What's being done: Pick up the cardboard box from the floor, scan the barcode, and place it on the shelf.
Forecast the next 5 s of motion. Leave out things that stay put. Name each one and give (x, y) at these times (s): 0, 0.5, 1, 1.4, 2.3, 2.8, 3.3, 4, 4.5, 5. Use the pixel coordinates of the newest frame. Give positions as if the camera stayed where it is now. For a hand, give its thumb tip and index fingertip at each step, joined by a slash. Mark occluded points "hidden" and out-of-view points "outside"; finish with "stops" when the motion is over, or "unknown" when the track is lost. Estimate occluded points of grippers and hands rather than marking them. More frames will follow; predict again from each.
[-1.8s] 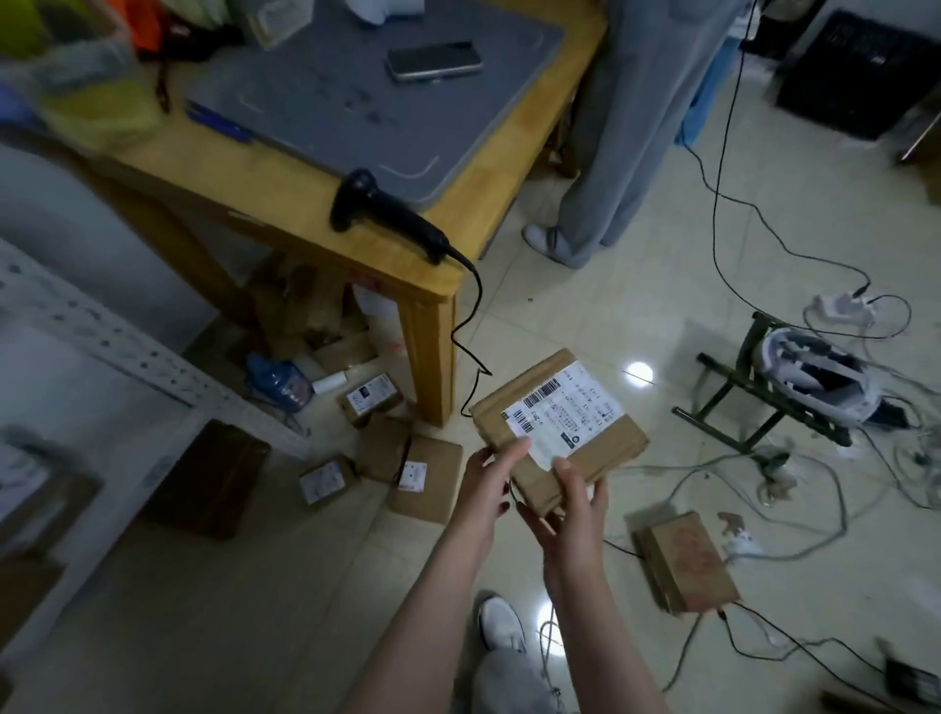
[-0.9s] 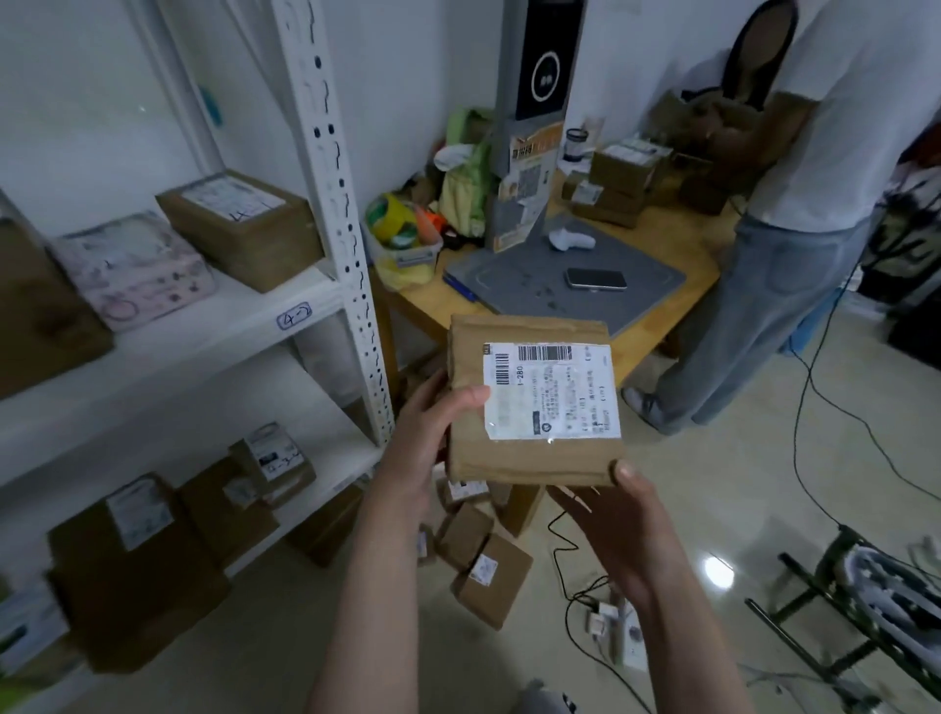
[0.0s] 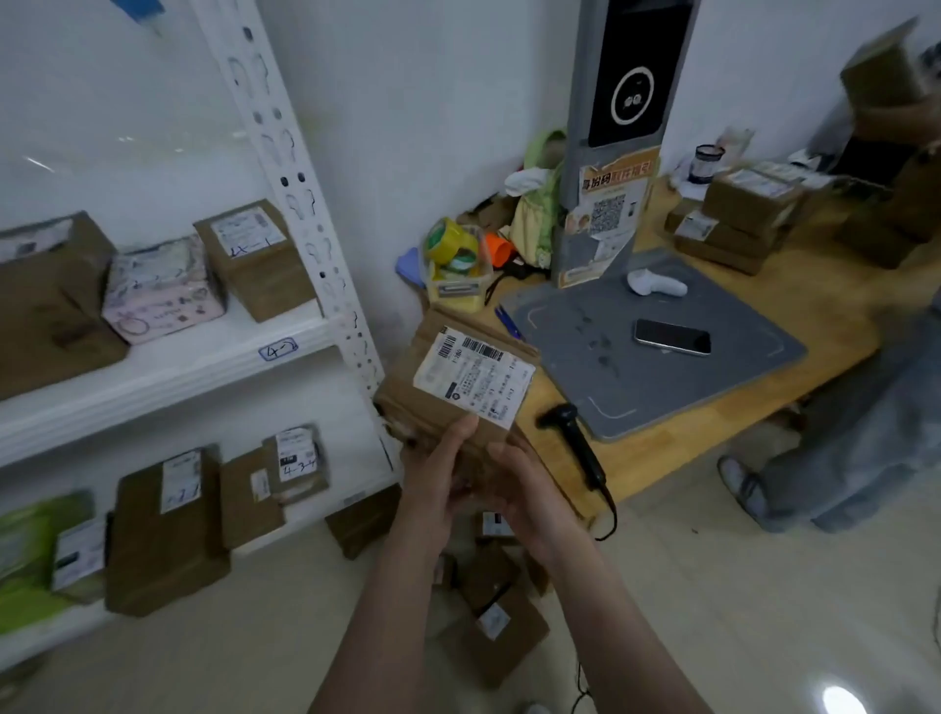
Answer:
small brown cardboard box with white label: (457, 395) (434, 410) (479, 395) (480, 386) (496, 412) (491, 427) (482, 421) (476, 426) (489, 431) (502, 440)
black corded barcode scanner: (573, 442) (570, 434) (563, 430) (592, 422) (600, 429) (582, 436) (574, 434) (570, 439) (602, 453) (622, 454)
left hand: (488, 420)/(451, 406) (463, 408)/(405, 431) (514, 404)/(439, 415) (510, 394)/(438, 395) (530, 446)/(443, 405) (539, 462)/(444, 411) (521, 456)/(433, 407) (517, 459)/(426, 411) (538, 464)/(435, 415) (552, 464)/(438, 428)
right hand: (478, 442)/(492, 430) (568, 448)/(595, 448) (570, 451)/(574, 447) (577, 434)/(585, 418) (577, 446)/(581, 436) (562, 460)/(572, 466) (557, 458)/(566, 467) (548, 460)/(555, 467) (574, 451)/(571, 459) (598, 456)/(603, 468)

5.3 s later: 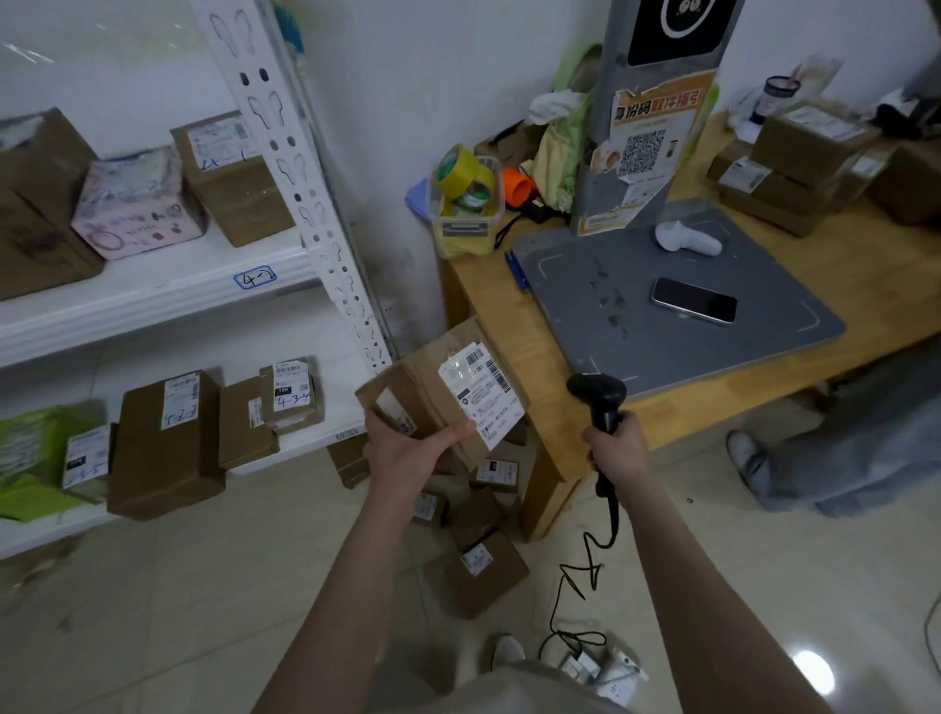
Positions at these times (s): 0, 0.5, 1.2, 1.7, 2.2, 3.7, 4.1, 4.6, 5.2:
small brown cardboard box with white label: (444, 400) (423, 395) (397, 406) (269, 451) (191, 467) (330, 376) (337, 377) (337, 368) (331, 366)
black corded barcode scanner: (603, 415) (571, 392) (571, 400) (571, 411) (571, 411) hidden hidden hidden hidden
left hand: (483, 419)/(393, 387) (447, 409)/(378, 394) (411, 419)/(354, 410) (249, 475)/(221, 462) (125, 501)/(154, 472) (292, 383)/(281, 373) (316, 386)/(309, 369) (321, 390)/(310, 366) (315, 388)/(313, 361)
right hand: (586, 431)/(598, 418) (576, 418)/(572, 407) (548, 419)/(585, 399) (345, 432)/(364, 419) (227, 463)/(254, 466) (332, 388)/(373, 392) (354, 382)/(362, 391) (352, 378)/(363, 385) (342, 384)/(352, 360)

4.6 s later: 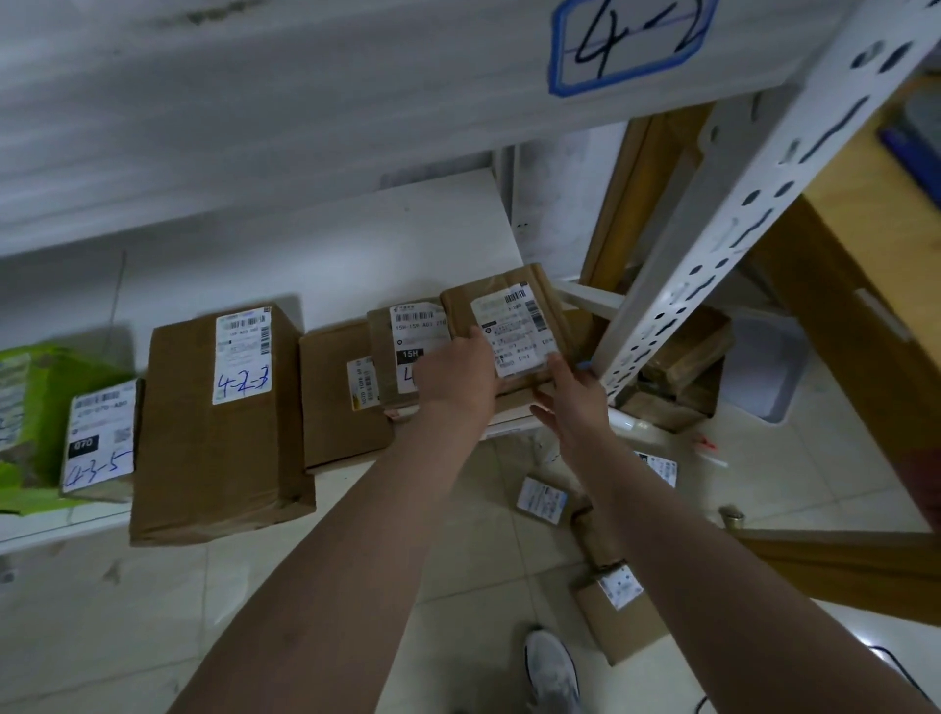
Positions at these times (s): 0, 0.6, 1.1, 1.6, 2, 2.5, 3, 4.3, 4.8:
left hand: (491, 370)/(469, 322) (483, 367)/(480, 314) (481, 368)/(477, 314) (480, 361)/(472, 308) (480, 366)/(471, 311) (469, 410)/(459, 336) (477, 441)/(469, 380) outside/(152, 685) outside
right hand: (548, 354)/(553, 364) (548, 372)/(557, 322) (561, 377)/(554, 341) (555, 380)/(537, 354) (558, 378)/(542, 358) (569, 392)/(550, 346) (565, 445)/(551, 381) (330, 652)/(305, 627) outside

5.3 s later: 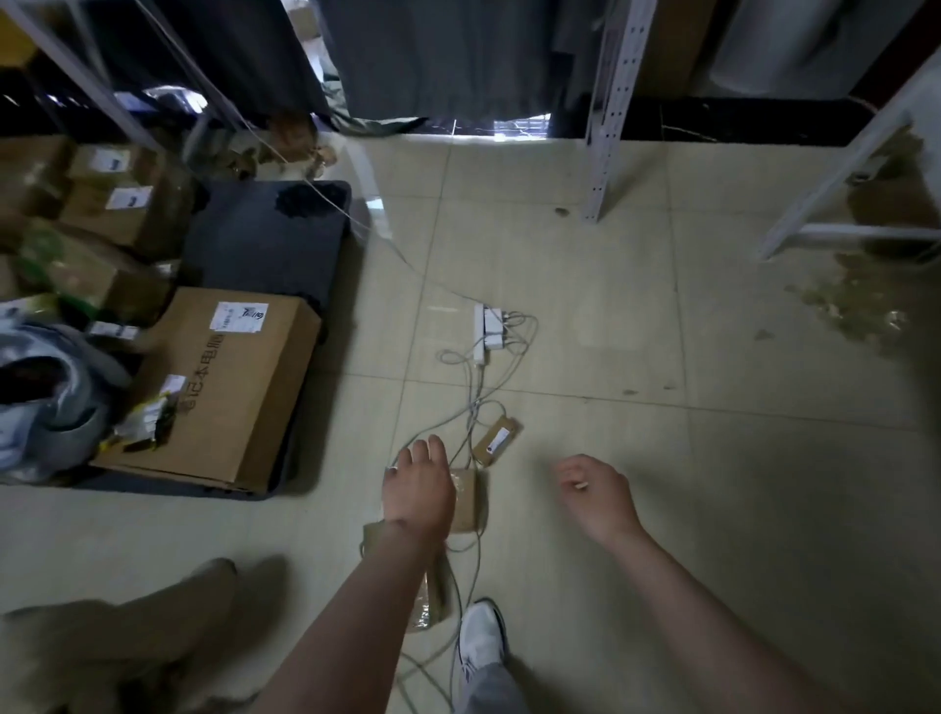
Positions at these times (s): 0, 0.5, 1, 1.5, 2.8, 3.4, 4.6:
tape-wrapped cardboard box with 220 label: (412, 580) (412, 580) (412, 580) (390, 574) (673, 396) hidden hidden
left hand: (438, 471)/(431, 439) (394, 472)/(381, 436) (402, 537)/(365, 512) (429, 555)/(362, 541) (704, 395)/(520, 335) unknown
right hand: (571, 487)/(553, 476) (488, 461)/(486, 446) (456, 502)/(455, 484) (444, 497)/(438, 481) (836, 429)/(863, 386) unknown

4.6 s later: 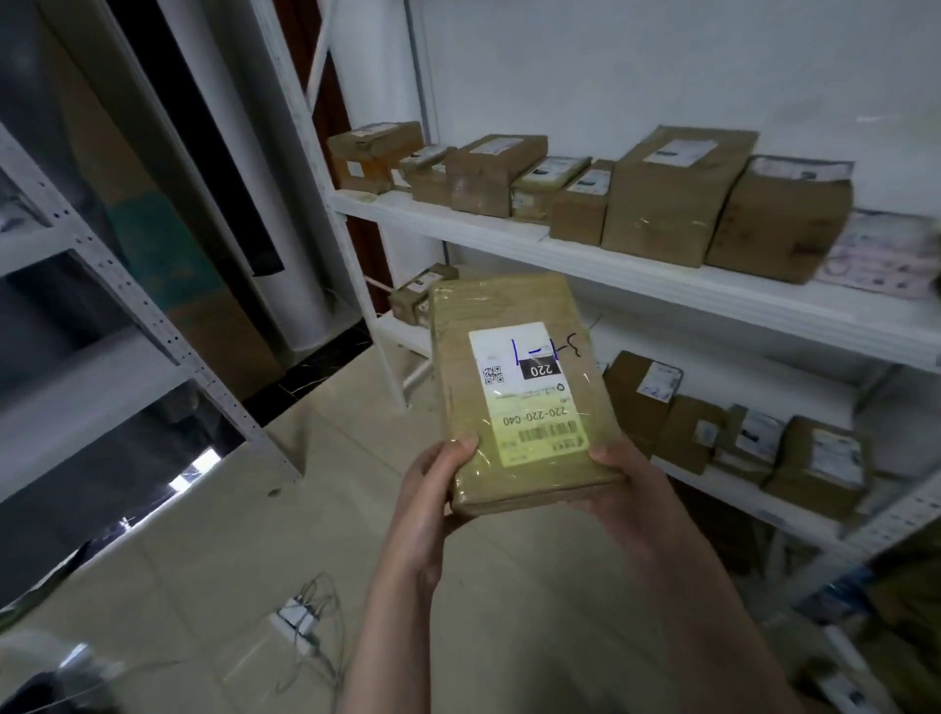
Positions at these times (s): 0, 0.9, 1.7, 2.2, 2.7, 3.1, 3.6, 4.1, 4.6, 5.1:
tape-wrapped cardboard box with 220 label: (522, 392) (793, 400) outside outside outside outside outside outside outside outside
left hand: (475, 439)/(480, 438) (693, 371)/(687, 386) outside outside outside outside outside outside outside outside
right hand: (580, 455)/(561, 414) (867, 420)/(836, 412) outside outside outside outside outside outside outside outside

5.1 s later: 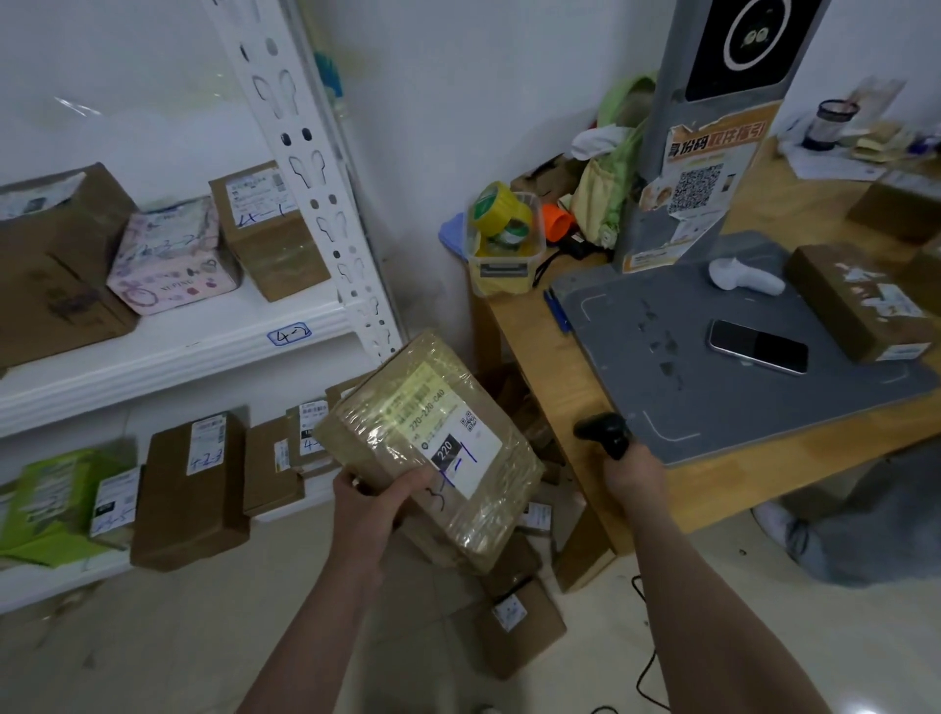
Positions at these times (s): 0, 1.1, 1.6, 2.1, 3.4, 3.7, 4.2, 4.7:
tape-wrapped cardboard box with 220 label: (432, 449) (317, 452) outside outside hidden hidden hidden hidden
left hand: (439, 479)/(389, 454) (304, 466)/(271, 477) outside outside unknown
right hand: (615, 460)/(615, 456) (408, 461)/(443, 421) (120, 481)/(142, 435) outside unknown

